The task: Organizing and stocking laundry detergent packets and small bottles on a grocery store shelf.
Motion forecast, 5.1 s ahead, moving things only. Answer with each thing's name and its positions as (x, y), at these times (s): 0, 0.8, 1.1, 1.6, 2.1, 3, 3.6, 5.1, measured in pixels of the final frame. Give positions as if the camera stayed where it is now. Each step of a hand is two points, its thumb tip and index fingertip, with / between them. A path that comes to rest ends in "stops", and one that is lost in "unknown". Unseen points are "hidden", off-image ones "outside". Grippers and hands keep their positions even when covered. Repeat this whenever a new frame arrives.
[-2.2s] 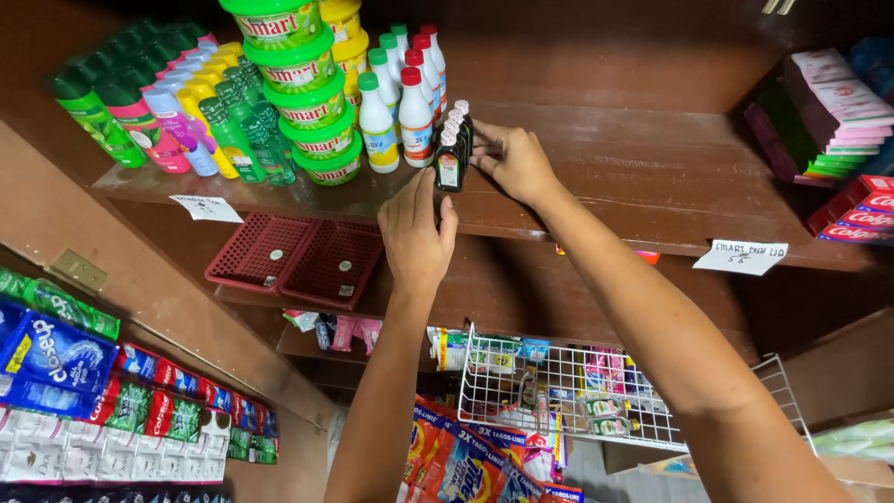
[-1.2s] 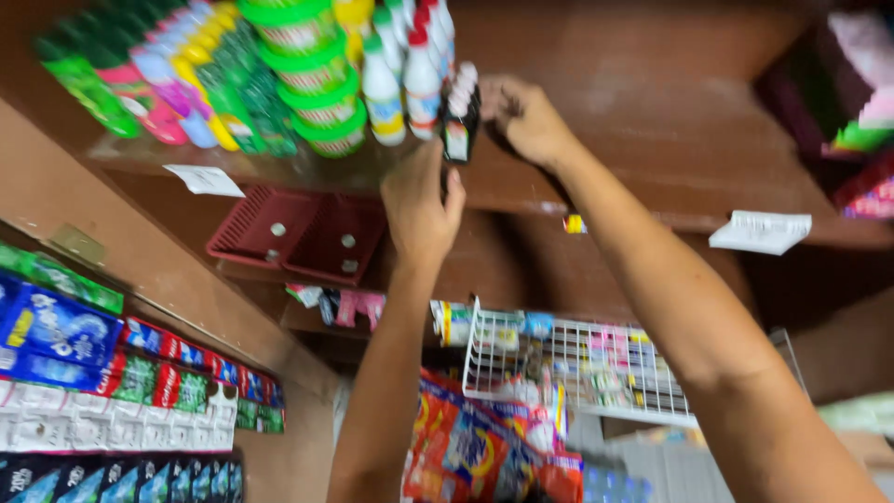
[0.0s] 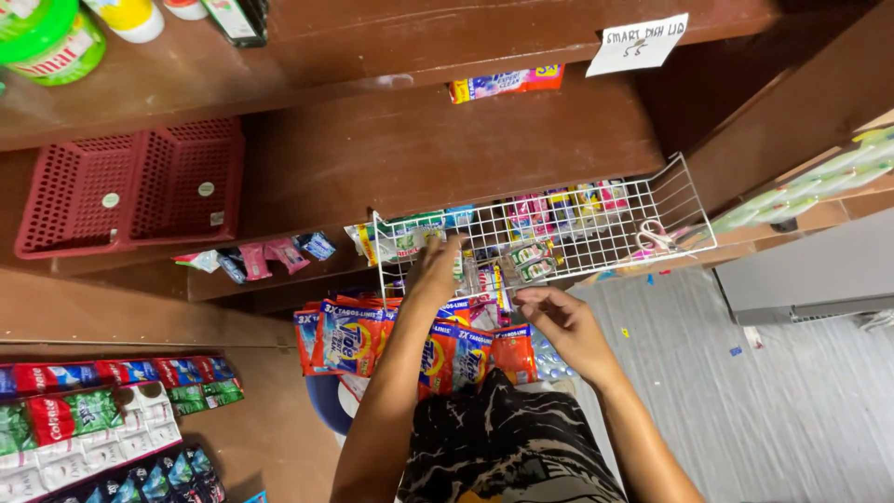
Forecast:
small clear bottle with yellow cap: hidden (487, 254) (416, 235) outside outside outside outside outside
left hand: (452, 285)/(451, 239) (479, 261)/(487, 245) (444, 234)/(432, 198) (252, 40)/(195, 14) (278, 63)/(210, 26) (273, 66)/(211, 28) (269, 60)/(210, 23) (269, 62)/(220, 29)
right hand: (528, 312)/(519, 297) (505, 273)/(510, 237) (454, 237)/(451, 200) outside (294, 15)/outside outside outside (440, 237)/(454, 233)

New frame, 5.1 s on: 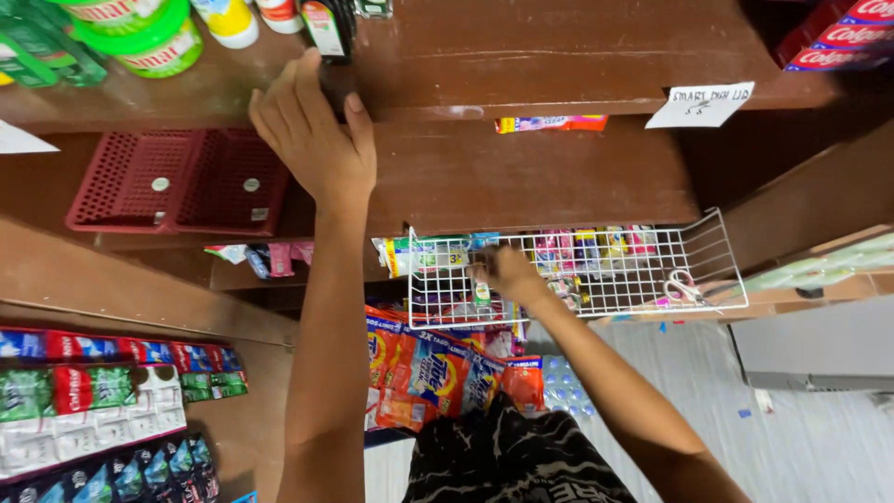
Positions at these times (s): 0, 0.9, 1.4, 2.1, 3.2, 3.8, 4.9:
small clear bottle with yellow cap: (482, 284) (460, 219) outside outside outside outside outside
left hand: (352, 91)/(311, 54) (354, 96)/(309, 54) (359, 100)/(314, 60) (352, 97)/(307, 60) (359, 97)/(318, 60) (362, 97)/(319, 59) (536, 287)/(527, 264)
right hand: (471, 267)/(484, 264) (466, 227)/(463, 201) (388, 2)/outside (376, 20)/outside (373, 27)/outside (373, 26)/outside (564, 301)/(567, 279)

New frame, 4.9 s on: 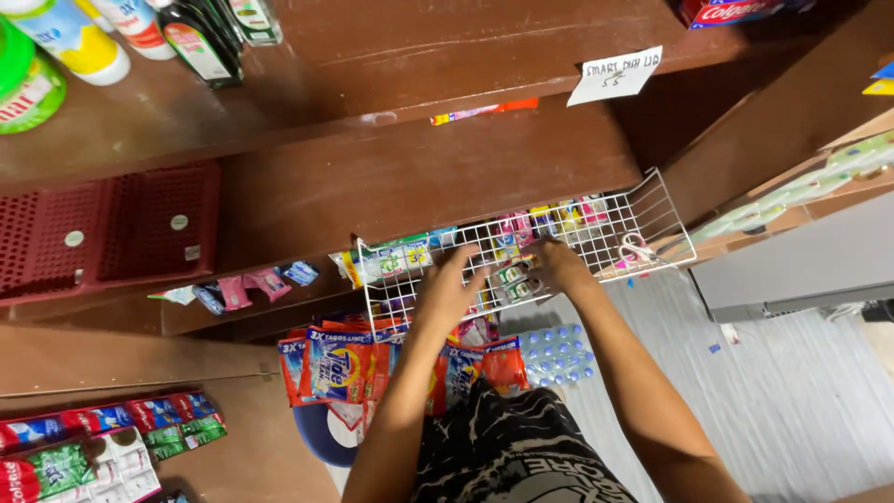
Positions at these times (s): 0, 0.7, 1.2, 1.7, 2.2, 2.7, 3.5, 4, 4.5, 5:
small clear bottle with yellow cap: (513, 274) (513, 267) (473, 279) (323, 221) outside outside outside outside outside outside
left hand: (485, 266)/(473, 245) (489, 283)/(477, 262) (477, 277)/(458, 243) (381, 201)/(330, 170) (279, 109)/(241, 88) (277, 110)/(243, 91) (279, 108)/(245, 91) (284, 110)/(249, 90) (305, 128)/(266, 96) (515, 276)/(511, 257)
right hand: (524, 272)/(523, 250) (535, 256)/(532, 244) (502, 248)/(495, 233) (390, 190)/(387, 164) (252, 11)/outside (254, 17)/outside (250, 21)/outside (259, 30)/outside (356, 92)/(350, 49) (546, 262)/(543, 254)

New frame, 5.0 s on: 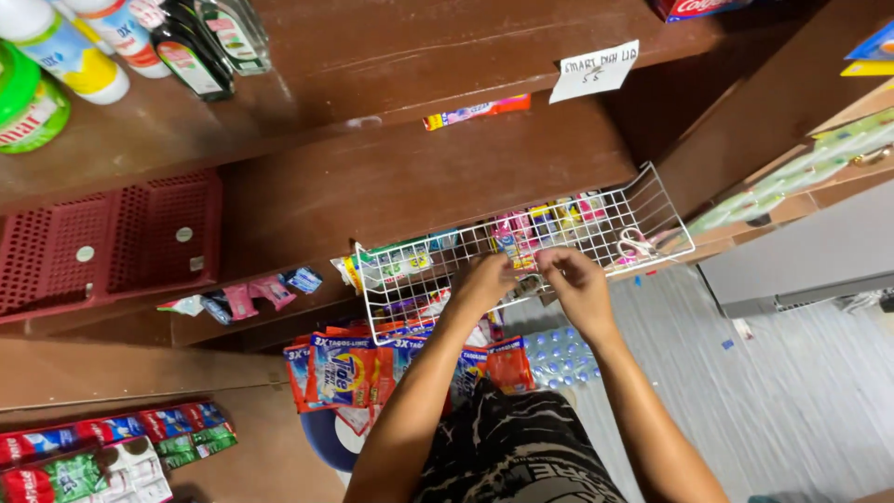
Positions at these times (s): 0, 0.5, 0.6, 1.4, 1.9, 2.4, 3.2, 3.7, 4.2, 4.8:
small clear bottle with yellow cap: (525, 286) (534, 281) (531, 279) (300, 156) (225, 45) (226, 38) (225, 45) (233, 42) (230, 35) (255, 57)
left hand: (515, 283)/(509, 265) (519, 273)/(517, 264) (520, 276)/(520, 263) (318, 209)/(270, 178) (232, 134)/(215, 128) (227, 137)/(213, 130) outside outside outside (279, 266)/(262, 252)
right hand: (543, 267)/(540, 260) (549, 286)/(545, 277) (547, 281)/(543, 272) (331, 155)/(329, 123) (244, 49)/(254, 19) (256, 57)/(251, 10) (249, 58)/(292, 30) (260, 56)/(294, 33) (256, 49)/(289, 27) (324, 129)/(355, 133)

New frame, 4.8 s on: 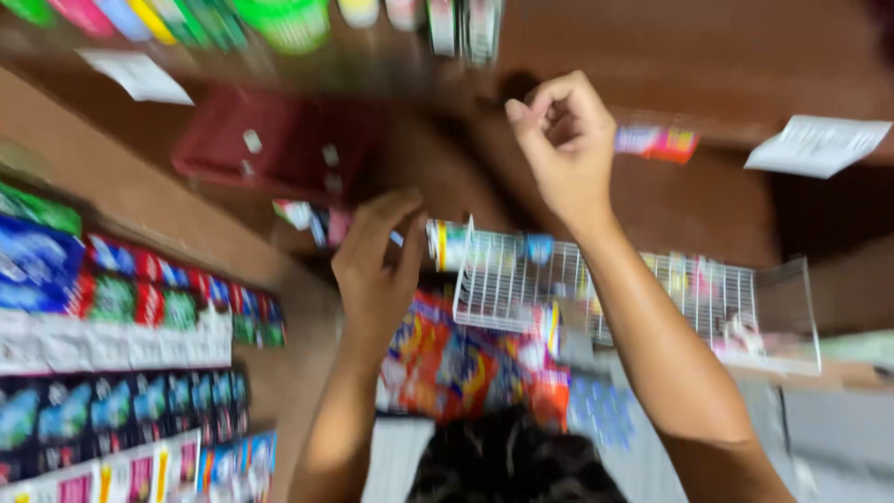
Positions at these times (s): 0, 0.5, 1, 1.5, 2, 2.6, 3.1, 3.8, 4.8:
strip of orange Tide detergent sachets: (475, 374) (475, 374) (513, 371) (554, 373) (582, 378) (729, 387) outside (832, 468) outside
left hand: (418, 213)/(411, 194) (441, 390)/(442, 385) (510, 384)/(514, 365) (527, 369)/(536, 349) (542, 369)/(544, 362) (628, 418)/(620, 386) (656, 345)/(643, 317) (676, 385)/(666, 337) (707, 426)/(714, 400)
right hand: (513, 106)/(540, 121) (531, 409)/(527, 399) (553, 429)/(548, 416) (608, 454)/(603, 442) (600, 467)/(599, 454) (579, 460)/(582, 427) (628, 455)/(623, 421) (725, 426)/(719, 404) (735, 412)/(749, 393)

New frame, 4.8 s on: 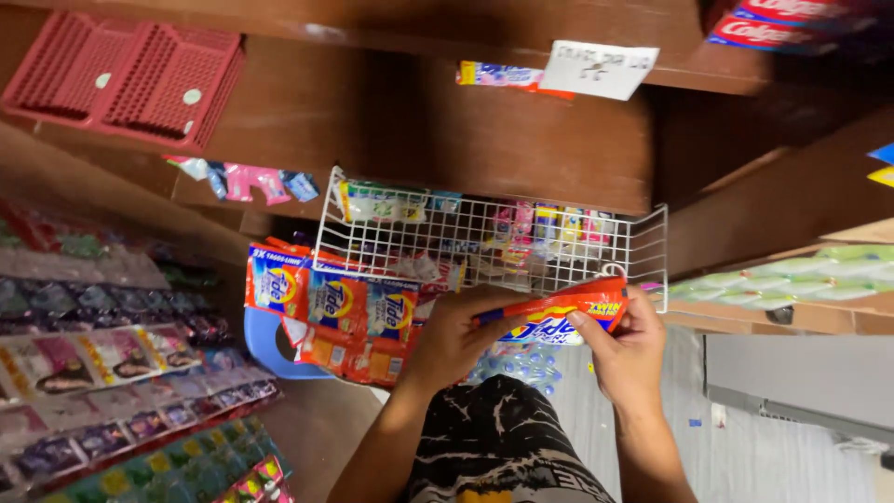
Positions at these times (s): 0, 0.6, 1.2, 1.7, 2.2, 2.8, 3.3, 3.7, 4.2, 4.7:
strip of orange Tide detergent sachets: (555, 317) (572, 322) (531, 272) (515, 297) (499, 347) (464, 367) (487, 385) (476, 396) (478, 371) (478, 352)
left hand: (521, 325)/(530, 302) (544, 318)/(556, 303) (522, 298)/(515, 270) (485, 299)/(491, 283) (462, 320)/(474, 307) (443, 326)/(456, 318) (474, 336)/(488, 324) (458, 353)/(487, 333) (446, 353)/(466, 331) (453, 343)/(468, 320)
right hand: (572, 317)/(584, 299) (607, 311)/(630, 293) (568, 342)/(583, 292) (529, 362)/(529, 344) (552, 341)/(550, 329) (494, 359)/(499, 344) (501, 370)/(509, 341) (522, 369)/(523, 340) (499, 375)/(510, 342) (516, 383)/(526, 359)

